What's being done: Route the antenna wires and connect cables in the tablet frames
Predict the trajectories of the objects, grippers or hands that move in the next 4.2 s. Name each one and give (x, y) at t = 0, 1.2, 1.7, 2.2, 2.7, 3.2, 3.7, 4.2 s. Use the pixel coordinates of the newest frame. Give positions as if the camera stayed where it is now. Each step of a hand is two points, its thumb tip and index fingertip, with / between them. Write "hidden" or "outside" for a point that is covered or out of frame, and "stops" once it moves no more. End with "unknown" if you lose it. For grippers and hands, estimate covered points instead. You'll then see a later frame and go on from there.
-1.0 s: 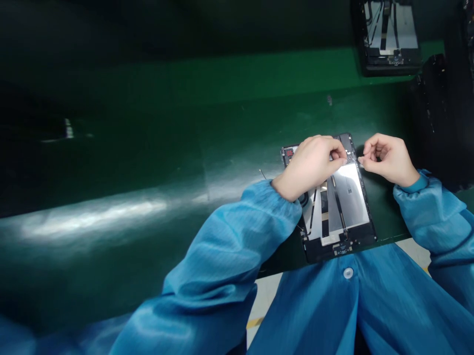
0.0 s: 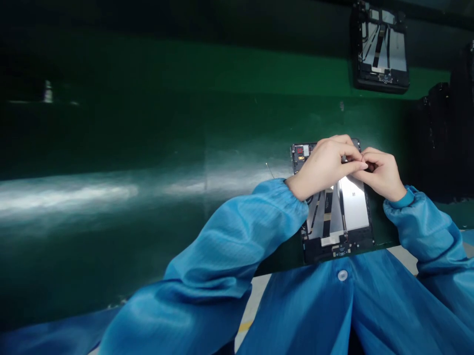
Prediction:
left hand: (363, 163)/(361, 166) (352, 166)/(353, 171) (345, 158)/(347, 164) (345, 157)/(347, 166) (345, 159)/(346, 167) (344, 159)/(345, 168) (343, 158)/(345, 167) (332, 156)/(338, 149)
right hand: (349, 169)/(356, 174) (354, 161)/(359, 159) (353, 166)/(353, 156) (350, 166)/(355, 157) (350, 165)/(357, 157) (350, 166)/(357, 157) (351, 165)/(358, 159) (352, 162)/(358, 155)

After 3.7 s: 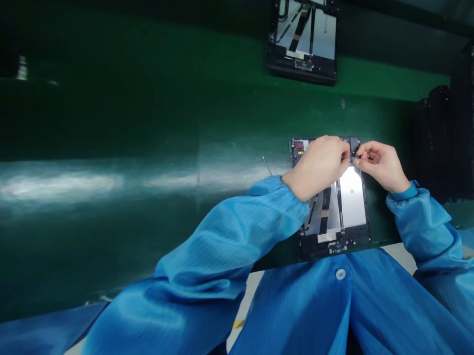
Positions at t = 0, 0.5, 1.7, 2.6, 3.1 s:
left hand: (342, 156)/(344, 166) (331, 154)/(337, 147) (303, 220)/(294, 183) (298, 198)/(289, 182) (297, 182)/(283, 164)
right hand: (350, 164)/(356, 157) (351, 161)/(357, 154) (302, 191)/(301, 199) (303, 171)/(297, 179) (306, 161)/(297, 158)

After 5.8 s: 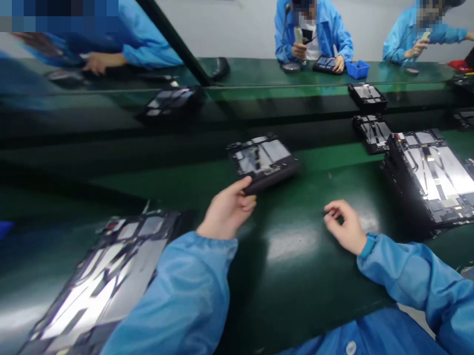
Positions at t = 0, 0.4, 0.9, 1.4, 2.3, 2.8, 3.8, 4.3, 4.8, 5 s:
open black tablet frame: (262, 162) (317, 252) (323, 252) (320, 256) stops
left hand: (255, 181)/(242, 187) (309, 325)/(312, 314) (302, 269)/(309, 270) (295, 284)/(293, 291) (296, 242)/(287, 237) (296, 241)/(286, 236) (298, 226)/(294, 230) (314, 237)/(310, 233) (314, 242)/(319, 239) (321, 239)/(318, 246)
right hand: (328, 218)/(325, 210) (337, 198)/(338, 191) (320, 195)/(331, 195) (320, 206)/(315, 207) (319, 235)/(316, 238) (319, 237)/(315, 241) (327, 236)/(317, 237) (337, 210)/(329, 210) (338, 221)/(339, 217) (339, 221)/(343, 214)

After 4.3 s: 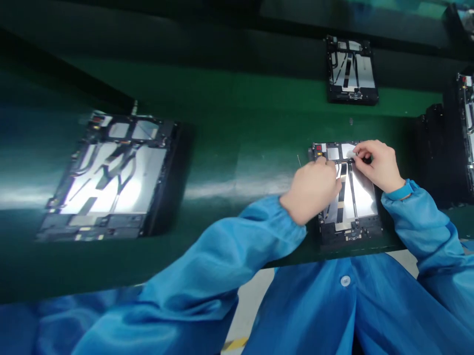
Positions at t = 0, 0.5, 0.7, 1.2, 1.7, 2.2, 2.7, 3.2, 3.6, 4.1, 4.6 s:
left hand: (336, 177)/(328, 173) (334, 181)/(336, 180) (340, 180)/(337, 185) (345, 177)/(350, 161) (353, 161)/(354, 166) (360, 160)/(363, 160) (356, 156)/(355, 161) (355, 154)/(354, 155) (293, 206)/(296, 209) (315, 208)/(305, 177) (322, 211)/(309, 182)
right hand: (360, 158)/(354, 156) (361, 168)/(362, 164) (362, 168)/(365, 163) (361, 166)/(370, 163) (363, 165)/(374, 163) (367, 156)/(382, 155) (359, 161)/(368, 155) (361, 163)/(367, 156) (329, 198)/(323, 189) (332, 199)/(331, 206) (330, 194)/(329, 203)

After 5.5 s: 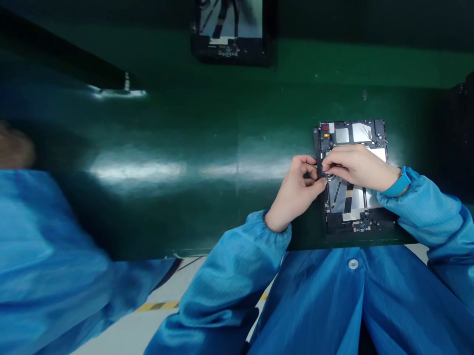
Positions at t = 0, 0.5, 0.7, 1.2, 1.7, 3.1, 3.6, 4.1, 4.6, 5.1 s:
open black tablet frame: (231, 22) (231, 22) (231, 22) (231, 22) (231, 22) hidden hidden (295, 19) (356, 193) (360, 194)
left hand: (327, 181)/(314, 165) (325, 176)/(314, 162) (323, 172)/(314, 160) (323, 155)/(312, 139) (330, 148)/(314, 140) unknown
right hand: (326, 169)/(323, 175) (327, 157)/(324, 160) (326, 154)/(322, 156) (330, 141)/(324, 136) (335, 142)/(327, 138) (347, 177)/(340, 174) (331, 178)/(327, 171) (361, 153)/(358, 147) (373, 143)/(371, 137) (366, 142)/(359, 142)

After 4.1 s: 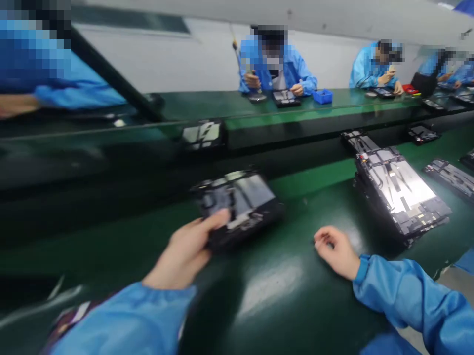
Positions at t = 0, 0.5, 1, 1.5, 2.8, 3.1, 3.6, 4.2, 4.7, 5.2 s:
open black tablet frame: (238, 204) (317, 290) (324, 287) stops
left hand: (237, 207)/(230, 214) (294, 303)/(288, 296) (284, 279)/(282, 267) (291, 277)/(285, 271) (288, 273)/(284, 272) (289, 274)/(285, 272) (288, 272)/(286, 272) (287, 270)/(287, 271) (285, 267)/(287, 271) (282, 267)/(283, 275)
right hand: (317, 243)/(313, 239) (321, 231)/(320, 226) (317, 232)/(313, 233) (317, 235)/(314, 236) (299, 242)/(306, 244) (307, 225)/(322, 221) (309, 237)/(309, 243) (314, 250)/(315, 257) (320, 253)/(320, 257) (321, 252)/(322, 252)

